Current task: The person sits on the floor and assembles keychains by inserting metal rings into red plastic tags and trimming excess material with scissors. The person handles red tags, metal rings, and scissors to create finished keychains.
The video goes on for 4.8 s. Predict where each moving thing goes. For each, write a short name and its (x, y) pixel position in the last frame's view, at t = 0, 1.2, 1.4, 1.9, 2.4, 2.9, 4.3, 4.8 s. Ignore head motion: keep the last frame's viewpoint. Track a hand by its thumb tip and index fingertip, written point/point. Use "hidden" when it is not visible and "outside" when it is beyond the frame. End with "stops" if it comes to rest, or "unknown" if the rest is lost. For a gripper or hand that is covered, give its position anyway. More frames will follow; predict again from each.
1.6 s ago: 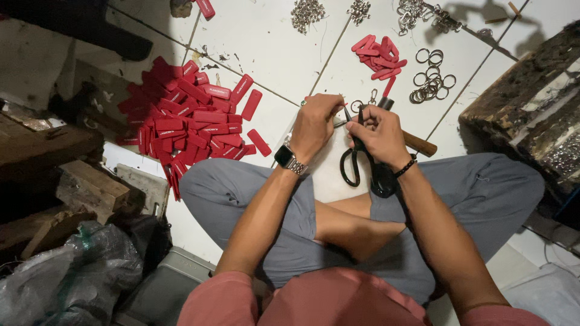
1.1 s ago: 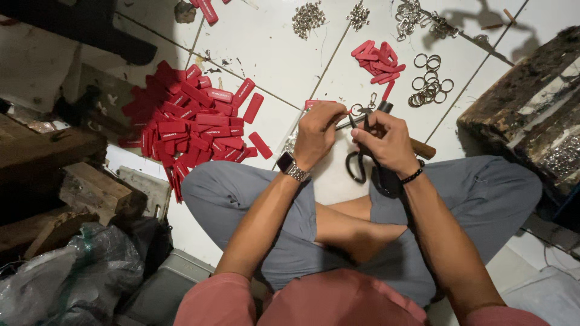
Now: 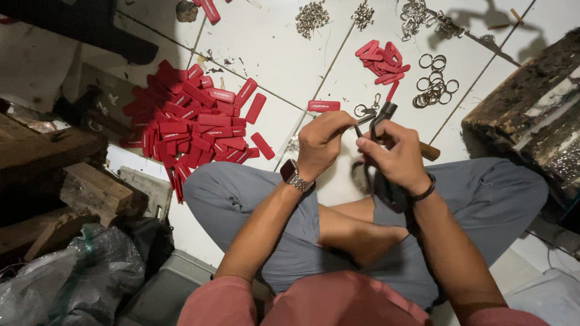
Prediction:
black scissors: (373, 165) (379, 174) (387, 175) (449, 157) (437, 150) (421, 138) (440, 125) (440, 125)
thin red plastic strip: hidden hidden hidden hidden hidden (374, 85) (355, 111) (351, 107)
left hand: (346, 121)/(357, 124) (341, 94)/(345, 94) (367, 88)/(362, 91) (391, 62)/(396, 45) (376, 68)/(377, 63) (372, 94)/(372, 90) (353, 109)/(354, 106) (347, 107)/(349, 106)
right hand: (360, 142)/(365, 143) (366, 148)/(371, 150) (370, 144)/(374, 145) (444, 120)/(461, 131) (448, 87)/(451, 82) (448, 90)/(463, 86) (359, 109)/(355, 112) (353, 107)/(351, 105)

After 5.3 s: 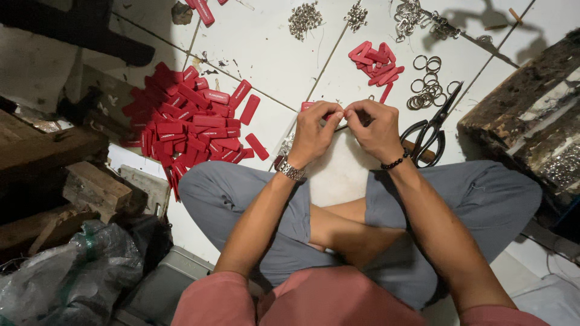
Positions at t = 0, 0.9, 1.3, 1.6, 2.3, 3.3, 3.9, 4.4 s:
wide red plastic tag: (309, 106) (309, 106) (309, 106) (309, 106) (309, 106) (325, 109) (323, 96) (334, 104)
thin red plastic strip: (344, 112) (350, 101) (348, 103) (342, 107) (343, 109) (356, 97) (348, 105) (347, 104)
left hand: (341, 113)/(343, 114) (336, 104)/(340, 108) (338, 106)/(339, 104) (342, 108)/(343, 106) (342, 110)/(343, 107) (325, 116)/(324, 105) (317, 95)/(322, 95) (328, 101)/(333, 103)
right hand: (348, 109)/(347, 111) (365, 95)/(360, 99) (355, 97)/(361, 91) (344, 106)/(341, 107) (348, 106)/(344, 108) (362, 97)/(359, 96) (356, 102)/(354, 101) (352, 101)/(352, 103)

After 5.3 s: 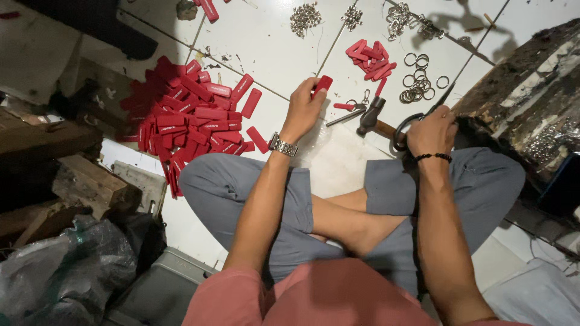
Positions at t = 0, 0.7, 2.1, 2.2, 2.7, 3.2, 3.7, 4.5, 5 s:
black scissors: (426, 120) (435, 120) (358, 129) (359, 130) (355, 140) (353, 146) (374, 137) (391, 105) (350, 135)
wide red plastic tag: (322, 86) (324, 84) (334, 86) (335, 87) (337, 85) (336, 88) (316, 79) (354, 113) (328, 94)
left hand: (323, 91)/(324, 84) (320, 86)/(329, 83) (331, 91)/(339, 82) (332, 92)/(342, 83) (333, 89)/(337, 91) (334, 93)/(337, 97) (310, 86)/(315, 85) (350, 106)/(352, 105) (321, 88)/(327, 88)
right hand: (420, 123)/(438, 114) (415, 123)/(426, 111) (370, 118)/(337, 132) (371, 117)/(337, 132) (338, 148)/(348, 128) (353, 160)/(337, 146) (365, 148)/(359, 139) (369, 114)/(375, 104) (357, 131)/(336, 144)

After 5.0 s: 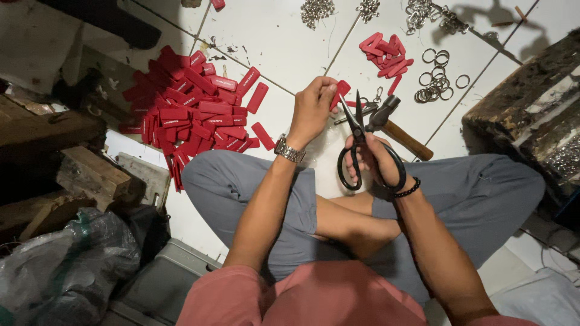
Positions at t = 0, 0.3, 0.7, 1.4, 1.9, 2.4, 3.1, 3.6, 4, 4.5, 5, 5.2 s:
black scissors: (361, 139) (365, 136) (363, 133) (397, 123) (391, 117) (394, 109) (394, 109) (394, 109) (394, 109) (393, 113) (381, 127) (371, 134)
wide red plastic tag: (339, 93) (340, 95) (343, 99) (342, 103) (348, 107) (357, 121) (360, 120) (360, 118) (364, 119) (354, 105) (342, 90) (336, 84)
left hand: (332, 87)/(338, 86) (336, 88)/(341, 87) (337, 89)/(342, 90) (342, 97)/(347, 94) (349, 99)/(353, 99) (357, 113)/(361, 117) (357, 113)/(362, 115) (360, 113)/(363, 115) (361, 114)/(364, 115) (347, 105)/(353, 100) (338, 91)/(342, 87) (331, 85)/(338, 78)
right hand: (368, 135)/(344, 146) (373, 129)/(347, 142) (368, 132)/(348, 142) (381, 124)/(384, 120) (384, 132)/(402, 116) (366, 119)/(365, 113) (373, 114)/(371, 116) (369, 117)/(367, 115) (374, 118)/(375, 118) (393, 134)/(408, 121) (376, 140)/(382, 119) (366, 134)/(359, 135)

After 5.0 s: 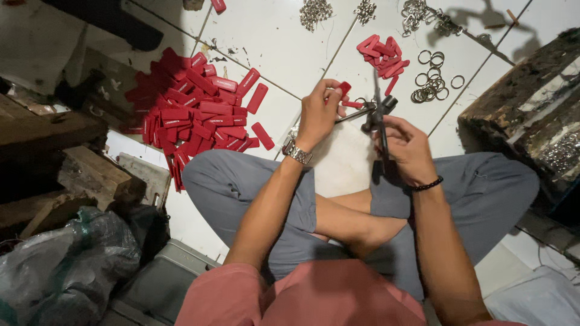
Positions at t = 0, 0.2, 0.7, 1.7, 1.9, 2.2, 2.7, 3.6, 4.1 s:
black scissors: (380, 127) (369, 133) (363, 132) (367, 137) (369, 136) (372, 131) (393, 117) stops
wide red plastic tag: (342, 91) (335, 85) (337, 87) (340, 89) (337, 92) (337, 89) (320, 85) stops
left hand: (337, 92)/(342, 88) (330, 86)/(337, 80) (335, 90)/(341, 82) (337, 91)/(344, 82) (340, 95)/(344, 88) (331, 86)/(339, 93) (315, 85)/(322, 82) (312, 84)/(321, 89) (316, 87)/(325, 88)
right hand: (374, 140)/(380, 120) (365, 134)/(358, 135) (373, 127)/(351, 135) (347, 144)/(366, 124) (350, 147)/(371, 122) (358, 139)/(378, 118) (389, 137)/(406, 116) (355, 99)/(356, 99) (344, 98)/(346, 99)

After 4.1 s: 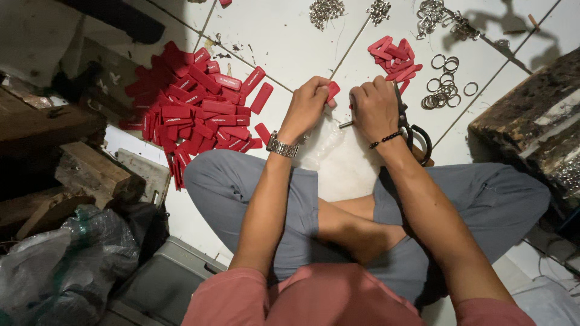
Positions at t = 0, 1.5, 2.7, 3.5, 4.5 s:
wide red plastic tag: (331, 91) (345, 89) (345, 87) (346, 93) (348, 95)
left hand: (326, 88)/(335, 89) (343, 88)/(351, 87) (342, 88)/(348, 86) (341, 90)/(349, 90) (343, 95)/(352, 92)
right hand: (353, 99)/(355, 100) (355, 83)/(356, 82) (349, 87)/(348, 85) (350, 85)/(347, 81) (349, 89)/(349, 85)

